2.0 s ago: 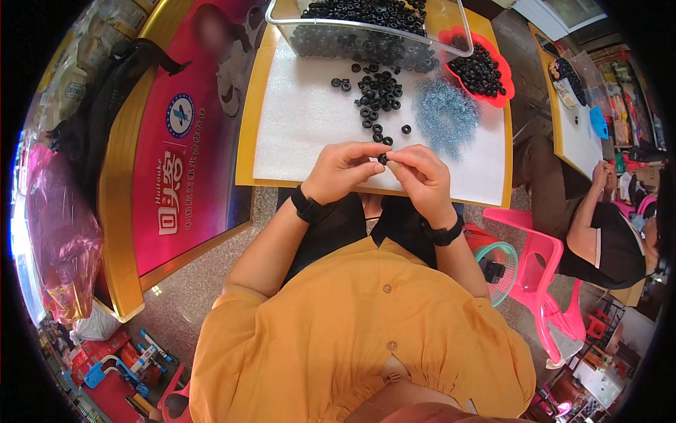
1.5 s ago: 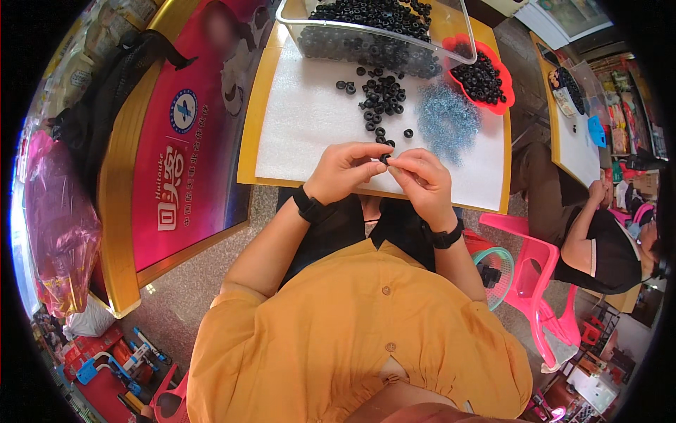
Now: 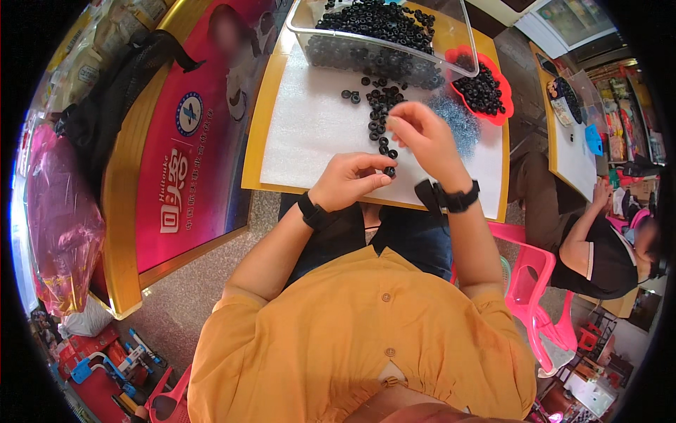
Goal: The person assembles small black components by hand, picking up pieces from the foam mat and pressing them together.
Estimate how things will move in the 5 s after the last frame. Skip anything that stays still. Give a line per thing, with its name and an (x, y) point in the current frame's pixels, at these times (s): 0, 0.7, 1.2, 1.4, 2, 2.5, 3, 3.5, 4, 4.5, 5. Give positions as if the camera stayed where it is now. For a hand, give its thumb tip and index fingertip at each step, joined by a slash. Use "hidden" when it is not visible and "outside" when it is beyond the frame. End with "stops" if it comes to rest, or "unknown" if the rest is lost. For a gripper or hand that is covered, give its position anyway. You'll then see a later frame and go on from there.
small black plastic insert: hidden (408, 172) (397, 174) (393, 173) (392, 174) (391, 176) (392, 177) hidden hidden hidden hidden
right hand: (390, 124)/(390, 117) (408, 181)/(408, 168) (400, 182)/(400, 171) (399, 182)/(399, 171) (402, 180)/(397, 170) (401, 178)/(394, 172) (398, 177)/(388, 170) (393, 171)/(387, 175) (402, 166)/(385, 168) stops

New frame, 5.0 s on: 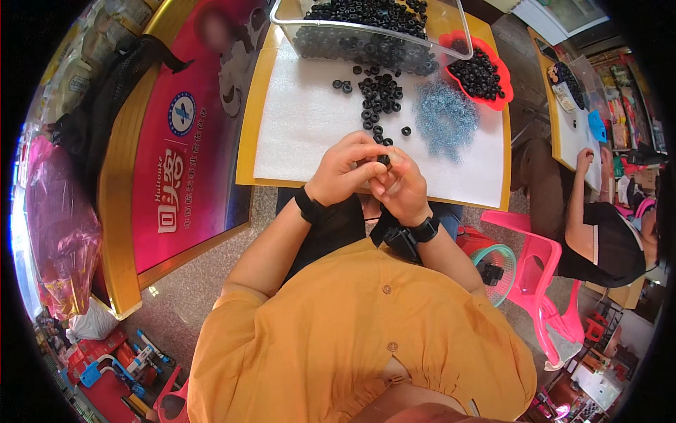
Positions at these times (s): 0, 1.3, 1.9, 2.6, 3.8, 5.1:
black plastic ring: (383, 160) (488, 105) hidden hidden hidden hidden
black plastic ring: hidden hidden hidden (403, 134) (382, 159) hidden
left hand: (380, 167)/(386, 153) (383, 175)/(390, 154) (384, 172)/(387, 158) (377, 160)/(381, 133) (380, 168)/(386, 150) (386, 163)/(391, 148)
right hand: (396, 154)/(379, 155) (482, 108)/(485, 99) (409, 100)/(403, 92) (412, 136)/(396, 131) (476, 152)/(476, 149) (409, 159)/(406, 155)

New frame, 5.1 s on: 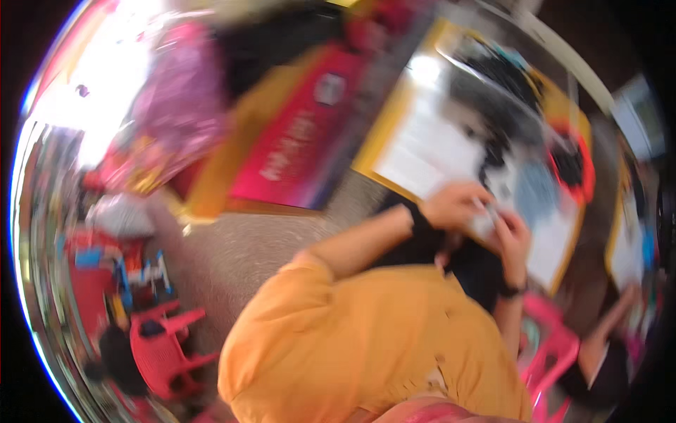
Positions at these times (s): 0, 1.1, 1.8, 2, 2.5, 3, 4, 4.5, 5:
small black plastic insert: hidden hidden hidden (519, 175) (496, 215) (497, 218) (488, 218) stops
right hand: (497, 219)/(495, 215) (491, 213)/(489, 210) (516, 162)/(516, 159) (519, 178)/(519, 176) (500, 218)/(498, 210) (498, 225)/(500, 213) (490, 225)/(492, 216) stops

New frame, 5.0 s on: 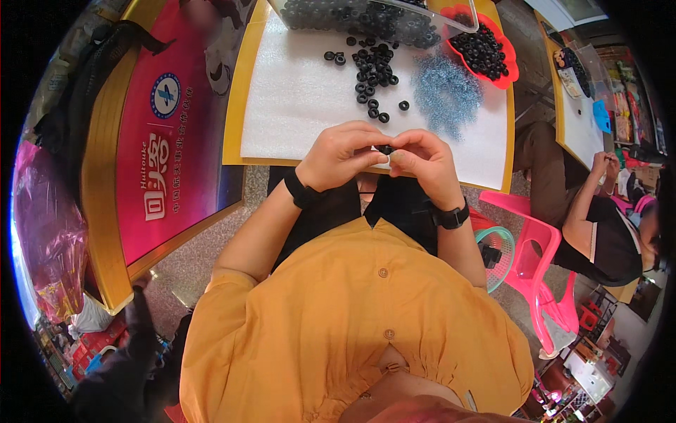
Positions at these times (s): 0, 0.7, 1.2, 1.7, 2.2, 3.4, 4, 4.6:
black plastic ring: (384, 149) (391, 164) (397, 155) (433, 133) hidden hidden hidden hidden
black plastic ring: (404, 106) (404, 106) (404, 106) (404, 106) (404, 106) hidden (375, 137) (389, 132)
left hand: (381, 159)/(391, 140) (388, 173)/(400, 155) (391, 164)/(399, 146) (382, 158)/(390, 132) (382, 152)/(389, 135) (385, 136)/(388, 121) (356, 112)/(367, 108) (381, 153)/(388, 129)
right hand: (397, 156)/(392, 141) (397, 161)/(392, 163) (407, 149)/(392, 150) (436, 131)/(426, 131) (501, 67)/(507, 59) (400, 136)/(398, 130) (382, 144)/(380, 132) (395, 132)/(390, 129)

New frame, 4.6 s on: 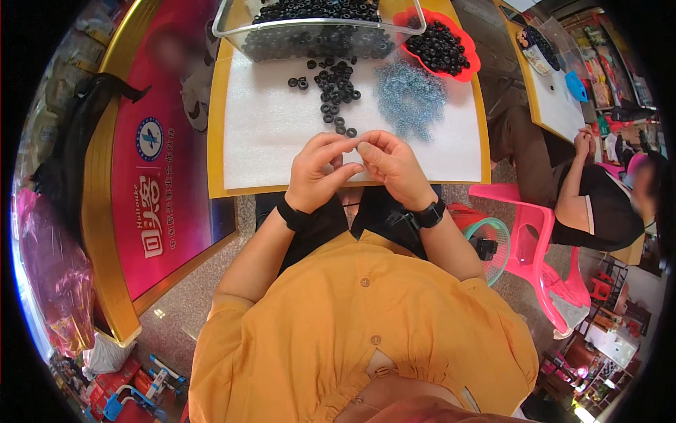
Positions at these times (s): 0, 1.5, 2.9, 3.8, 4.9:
right hand: (364, 145)/(359, 143) (446, 128)/(445, 127) (364, 152)/(367, 151) (334, 82)/(338, 80) (395, 144)/(386, 138)

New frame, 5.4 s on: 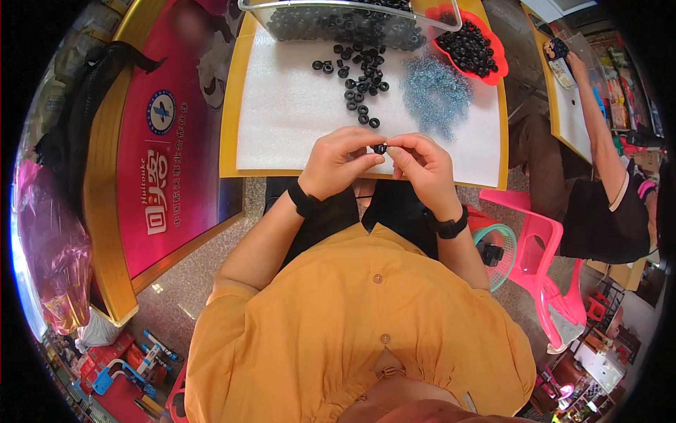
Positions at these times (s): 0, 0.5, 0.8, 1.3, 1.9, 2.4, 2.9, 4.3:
right hand: (393, 152)/(389, 144) (391, 154)/(386, 147) (394, 150)/(389, 146) (390, 150)/(382, 154) (388, 142)/(379, 151) (390, 144)/(382, 150) (486, 58)/(492, 52) (384, 151)/(383, 136)

